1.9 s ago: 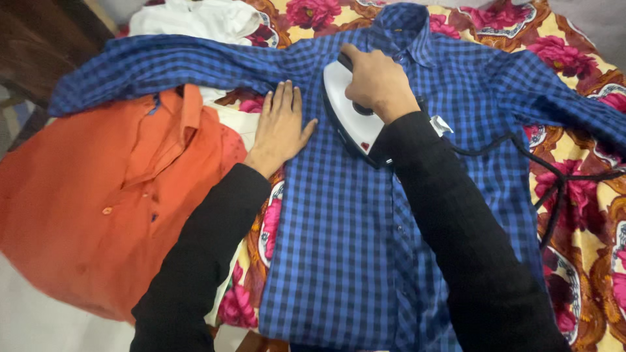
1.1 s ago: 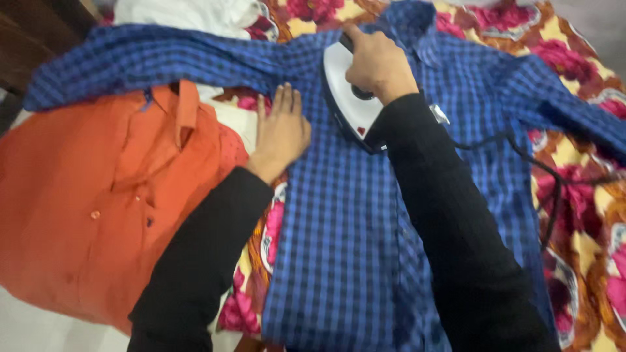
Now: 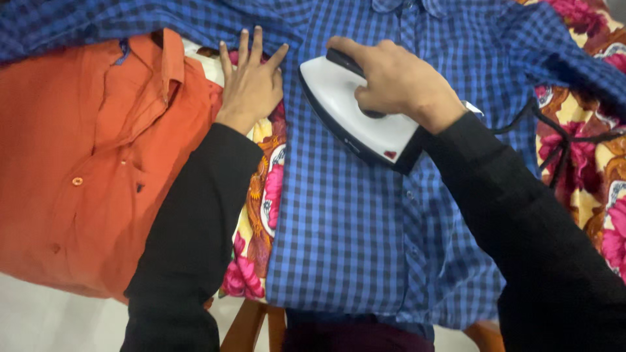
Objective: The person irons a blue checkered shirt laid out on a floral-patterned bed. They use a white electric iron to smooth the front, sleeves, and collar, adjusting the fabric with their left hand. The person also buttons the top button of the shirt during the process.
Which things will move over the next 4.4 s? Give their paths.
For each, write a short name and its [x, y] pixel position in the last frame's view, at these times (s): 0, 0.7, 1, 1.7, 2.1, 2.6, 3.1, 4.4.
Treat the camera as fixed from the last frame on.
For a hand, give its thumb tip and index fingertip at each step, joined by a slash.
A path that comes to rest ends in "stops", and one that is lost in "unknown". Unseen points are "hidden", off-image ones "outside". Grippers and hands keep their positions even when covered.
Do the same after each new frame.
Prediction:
white electric iron: [364, 113] [361, 181] [361, 177] [354, 204] [360, 255] [374, 345] [512, 140] [521, 118]
left hand: [277, 73]/[284, 47] [278, 73]/[281, 48] [275, 71]/[277, 44] [292, 284]/[276, 232] [283, 298]/[264, 254] [210, 235]/[221, 202] [329, 178]/[340, 162] [493, 329]/[529, 298]
right hand: [368, 92]/[335, 40] [366, 159]/[325, 111] [362, 149]/[321, 102] [349, 179]/[301, 132] [353, 228]/[297, 187] [382, 305]/[315, 290] [508, 117]/[524, 39] [481, 224]/[462, 185]

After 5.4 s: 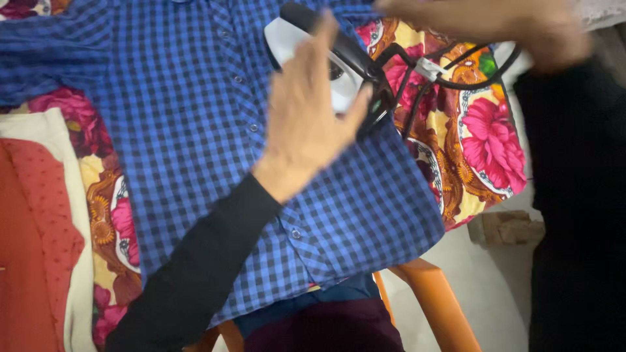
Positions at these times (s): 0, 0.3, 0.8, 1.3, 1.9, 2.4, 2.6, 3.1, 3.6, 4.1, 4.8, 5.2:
white electric iron: [333, 70] [338, 72] [331, 73] [329, 8] [352, 2] [364, 26] [356, 38] [382, 93] [352, 81] outside [307, 35] outside
black power cord: [469, 84] [445, 80] [412, 104] [492, 67] [472, 122] [474, 85] stops
left hand: [364, 96]/[324, 26] [348, 1]/outside [339, 35]/outside [330, 10]/outside outside [373, 39]/outside [391, 86]/[333, 30] [367, 167]/[367, 113] [364, 268]/[404, 232] [375, 272]/[405, 232] [341, 194]/[353, 142] [333, 183]/[345, 143]
right hand: [383, 128]/[364, 103] [444, 87]/[430, 68] [389, 99]/[380, 70] [553, 36]/[561, 35] [534, 159]/[507, 125] [437, 80]/[418, 37] [372, 45]/[357, 57] [384, 58]/[379, 75] [341, 56]/[360, 48] outside [313, 8]/outside outside

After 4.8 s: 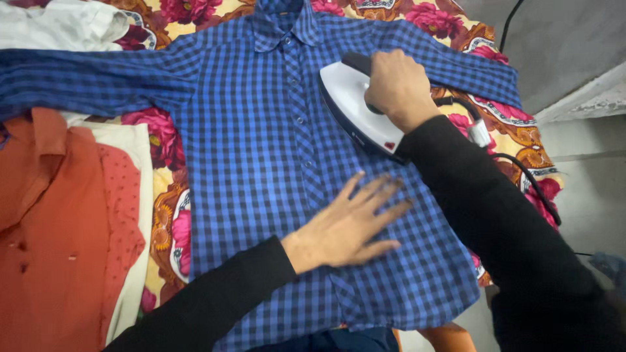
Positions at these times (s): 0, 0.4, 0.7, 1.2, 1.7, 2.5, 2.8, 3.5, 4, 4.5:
white electric iron: [368, 106] [356, 59] [366, 86] [365, 128] [333, 76] [366, 156] [387, 201] [391, 185] [416, 249] [380, 131]
left hand: [396, 247]/[411, 201] [385, 235]/[396, 200] [394, 260]/[408, 223] [412, 330]/[443, 282] [411, 285]/[421, 239] [354, 321]/[373, 282] [352, 340]/[377, 309] [339, 349]/[376, 321] [320, 231]/[331, 183] [325, 213]/[336, 177]
right hand: [377, 86]/[380, 71] [368, 38]/[375, 26] [375, 66]/[381, 53] [377, 107]/[379, 92] [342, 51]/[345, 40] [380, 133]/[379, 118] [401, 184]/[398, 164] [405, 171]/[398, 149] [444, 253]/[430, 222] [393, 118]/[390, 94]

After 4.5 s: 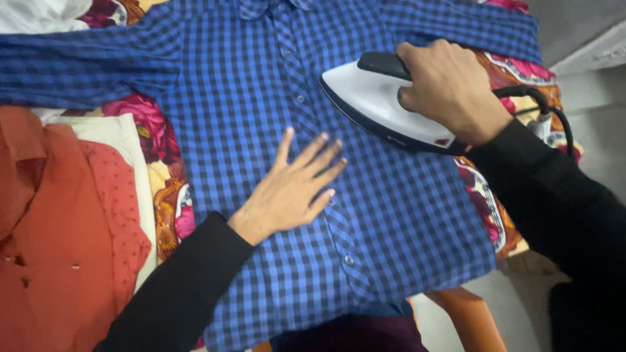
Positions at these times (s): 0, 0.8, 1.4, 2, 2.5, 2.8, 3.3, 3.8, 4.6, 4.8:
white electric iron: [393, 104] [387, 107] [370, 6] [371, 52] [396, 74] [375, 86] [350, 42] [378, 94] [370, 23] [379, 50]
left hand: [334, 196]/[345, 157] [332, 185]/[344, 148] [338, 163]/[344, 119] [336, 165]/[349, 130] [366, 212]/[380, 172] [368, 218]/[387, 179] [370, 219]/[392, 186] [357, 193]/[371, 154] [326, 144]/[324, 100] [326, 147]/[322, 104]
right hand: [408, 88]/[405, 60] [406, 89]/[408, 67] outside [383, 24]/[390, 11] [411, 50]/[419, 30] [392, 62]/[399, 45] outside [362, 49]/[394, 38] outside [365, 1]/[394, 10]

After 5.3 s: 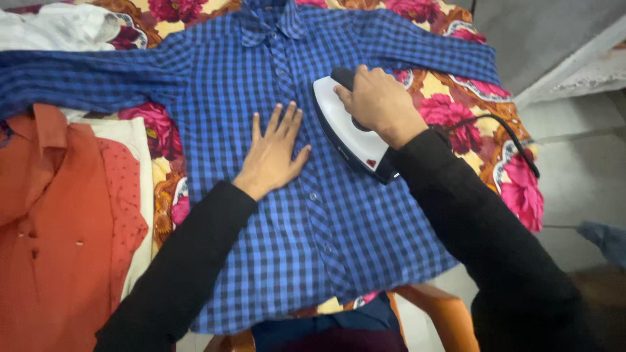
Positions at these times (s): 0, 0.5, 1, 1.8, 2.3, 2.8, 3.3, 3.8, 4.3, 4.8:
white electric iron: [356, 125] [322, 76] [352, 96] [358, 67] [392, 165] [387, 139] [403, 218] [394, 198] [405, 206] [379, 111]
left hand: [308, 150]/[297, 111] [309, 143]/[297, 110] [308, 145]/[296, 110] [307, 143]/[296, 109] [309, 144]/[298, 111] [300, 136]/[299, 112] [302, 138]/[301, 113] [305, 139]/[301, 113] [306, 144]/[298, 114] [308, 146]/[298, 116]
right hand: [336, 88]/[363, 82] [303, 37]/[328, 35] [335, 60]/[362, 56] [343, 31]/[364, 34] [373, 136]/[400, 123] [371, 131]/[387, 114] [409, 235]/[405, 200] [395, 212]/[392, 182] [411, 221]/[415, 191] [362, 89]/[387, 72]

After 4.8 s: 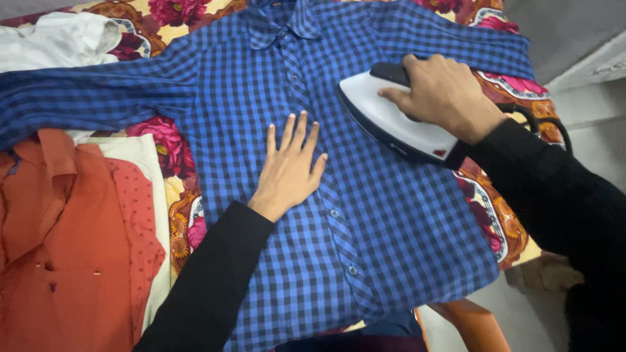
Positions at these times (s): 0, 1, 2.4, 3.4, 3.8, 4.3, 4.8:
white electric iron: [403, 115] [350, 75] [375, 63] [386, 57] [407, 138] [408, 140] [412, 176]
left hand: [324, 157]/[313, 123] [327, 154]/[316, 120] [326, 156]/[326, 123] [329, 159]/[326, 124] [328, 160]/[323, 121] [399, 316]/[419, 270] [403, 333]/[439, 305]
right hand: [384, 92]/[412, 70] [344, 50]/[359, 36] [373, 36]/[388, 37] [380, 30]/[394, 18] [412, 129]/[402, 106] [419, 124]/[403, 100] [429, 159]/[409, 138]

